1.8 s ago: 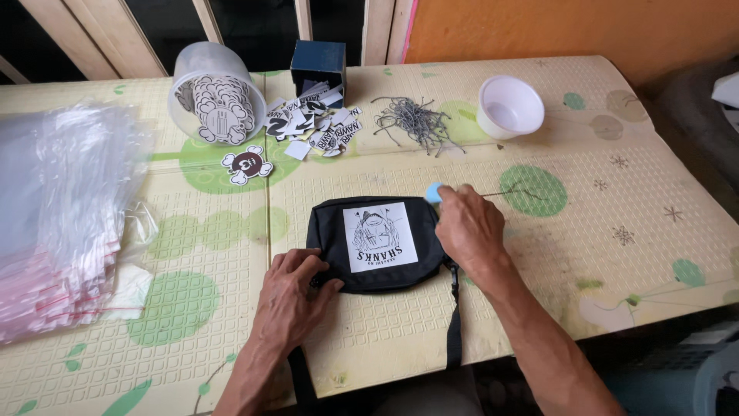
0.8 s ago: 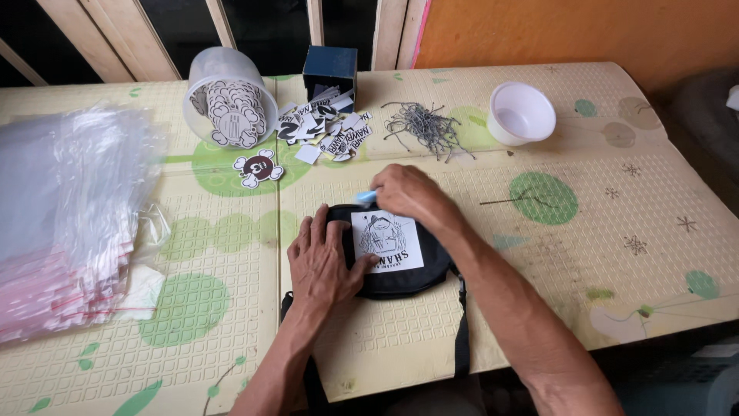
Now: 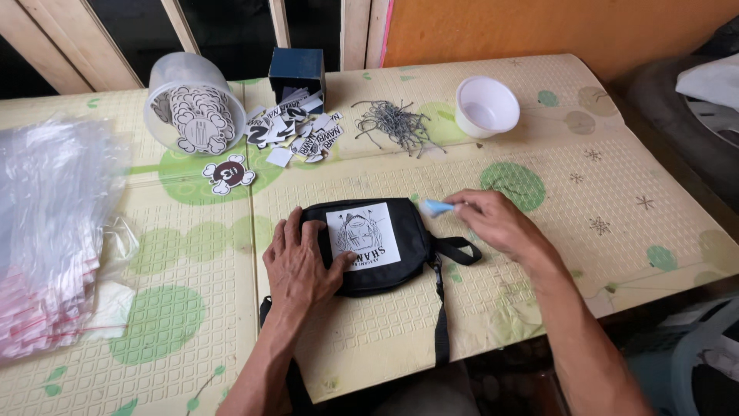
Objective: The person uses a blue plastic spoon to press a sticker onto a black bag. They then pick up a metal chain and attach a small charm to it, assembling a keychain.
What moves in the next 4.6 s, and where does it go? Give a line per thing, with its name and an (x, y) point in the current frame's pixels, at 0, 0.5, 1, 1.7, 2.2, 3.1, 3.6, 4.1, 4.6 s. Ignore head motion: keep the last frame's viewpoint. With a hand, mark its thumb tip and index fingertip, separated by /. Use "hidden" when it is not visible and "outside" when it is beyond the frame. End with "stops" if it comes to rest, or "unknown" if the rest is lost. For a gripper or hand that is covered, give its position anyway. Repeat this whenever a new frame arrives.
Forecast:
blue plastic spoon: (450, 208) (474, 257) (496, 222) (499, 223) (500, 229) stops
left hand: (352, 254)/(321, 228) (352, 253)/(320, 228) (353, 268)/(338, 244) (332, 254)/(325, 262) (330, 245)/(321, 254) (329, 243)/(325, 256) (338, 249)/(329, 261) (383, 285)/(364, 264) (375, 270)/(368, 268)
right hand: (458, 212)/(443, 211) (492, 254)/(472, 258) (491, 230)/(497, 215) (491, 226)/(506, 212) (454, 276)/(455, 282) (302, 276)/(315, 276) (338, 287)/(346, 285) (422, 310)/(447, 309) (404, 282)/(400, 273)

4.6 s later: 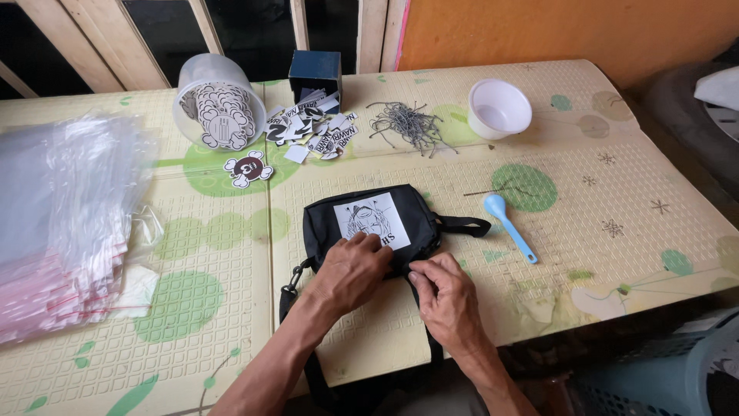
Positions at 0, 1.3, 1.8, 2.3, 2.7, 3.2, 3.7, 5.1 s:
left hand: (386, 262)/(379, 260) (384, 266)/(377, 236) (393, 264)/(375, 238) (392, 251)/(381, 233) (409, 249)/(382, 240) (396, 245)/(383, 239) (389, 250)/(381, 242) (387, 256)/(389, 236)
right hand: (414, 273)/(411, 266) (403, 256)/(404, 254) (418, 231)/(420, 196) (399, 256)/(408, 205) (417, 230)/(422, 212) (395, 270)/(419, 208) (423, 226)/(427, 212) (404, 257)/(425, 211)

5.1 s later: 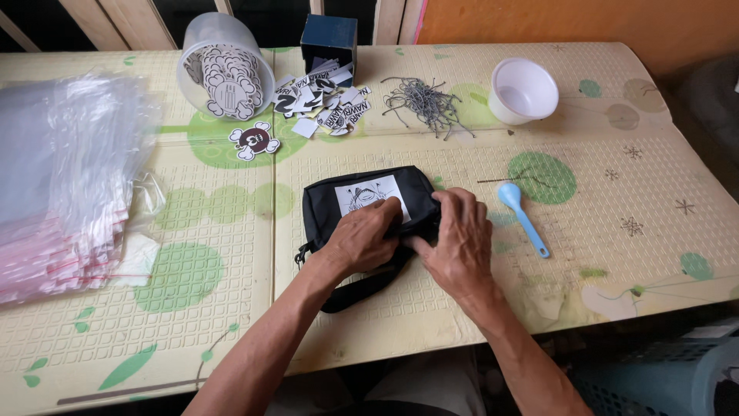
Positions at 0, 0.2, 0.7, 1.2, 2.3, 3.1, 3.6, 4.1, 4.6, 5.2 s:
left hand: (392, 241)/(395, 221) (387, 240)/(394, 219) (376, 233)/(380, 215) (365, 231)/(376, 218) (357, 257)/(353, 237) (356, 249)/(350, 244) (353, 248)/(344, 243) (340, 260)/(339, 243) (337, 247)/(339, 240) (335, 247)/(339, 241)
right hand: (410, 244)/(436, 197) (430, 225)/(429, 189) (399, 231)/(428, 181) (426, 222)/(423, 186) (413, 249)/(412, 247) (429, 221)/(425, 197) (423, 220)/(429, 201) (418, 218)/(430, 199) (340, 258)/(355, 254) (345, 252)/(349, 249)

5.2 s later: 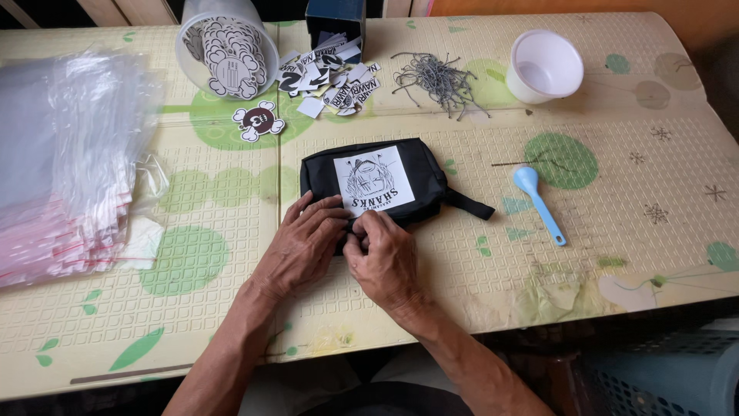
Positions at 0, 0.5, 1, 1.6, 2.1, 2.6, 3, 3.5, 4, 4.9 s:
black bag with white printed patch: (373, 188) (373, 186) (368, 191) (369, 188) (368, 193) (368, 193) (366, 194) (368, 193) (368, 193) (359, 195)
left hand: (343, 233)/(347, 227) (340, 236)/(346, 229) (341, 240)/(336, 228) (386, 221)/(385, 218) (384, 228)/(383, 227) (393, 234)/(387, 228) (394, 228)/(392, 226) (388, 224)/(386, 225) (391, 226)/(389, 231) (400, 223)/(403, 226)
right hand: (353, 238)/(358, 234) (358, 239)/(351, 234) (430, 226)/(440, 218) (420, 219)/(432, 217) (422, 220)/(437, 215) (431, 217)/(432, 217) (433, 219)/(437, 220) (407, 230)/(415, 230) (426, 224)/(433, 233) (434, 201)/(431, 201)

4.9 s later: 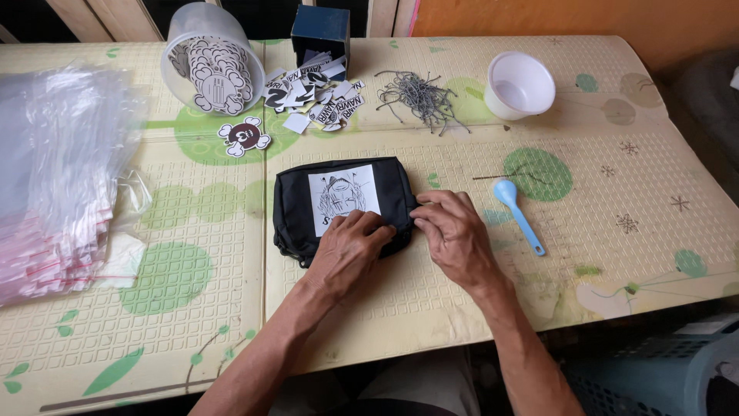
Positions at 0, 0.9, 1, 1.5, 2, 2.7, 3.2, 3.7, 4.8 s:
right hand: (417, 215)/(414, 215) (396, 218)/(410, 213) (401, 222)/(411, 215) (405, 225)/(398, 220) (407, 231)/(404, 229) (401, 237)/(401, 224) (407, 233)/(400, 226) (416, 231)/(410, 229) (409, 233)/(407, 236)

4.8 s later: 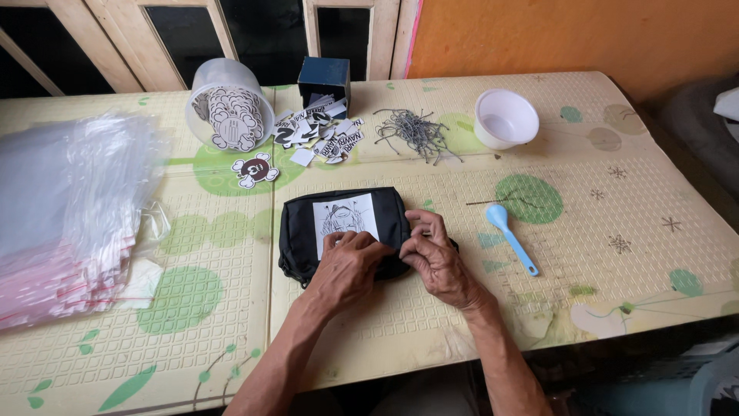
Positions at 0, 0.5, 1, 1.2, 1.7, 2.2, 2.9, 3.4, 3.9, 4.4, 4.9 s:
short metal chain: hidden hidden hidden hidden hidden hidden (411, 82) (426, 100) (450, 83) (399, 133) (373, 178)
left hand: (379, 260)/(386, 258) (391, 266)/(382, 261) (392, 268)/(386, 265) (393, 268)/(388, 268) (395, 261)/(388, 258) (416, 272)/(386, 256) (419, 271)/(386, 253) (406, 247)/(390, 230) (389, 208)/(370, 191) (363, 155)/(362, 153) (377, 176)/(373, 171)
right hand: (404, 253)/(402, 256) (404, 252)/(401, 254) (401, 260)/(400, 257) (412, 225)/(409, 221) (408, 143)/(405, 146) (387, 123)/(382, 125) (421, 65)/(426, 63) (431, 90)/(435, 89) (454, 63)/(456, 66) (401, 112)/(398, 118) (372, 157)/(377, 150)

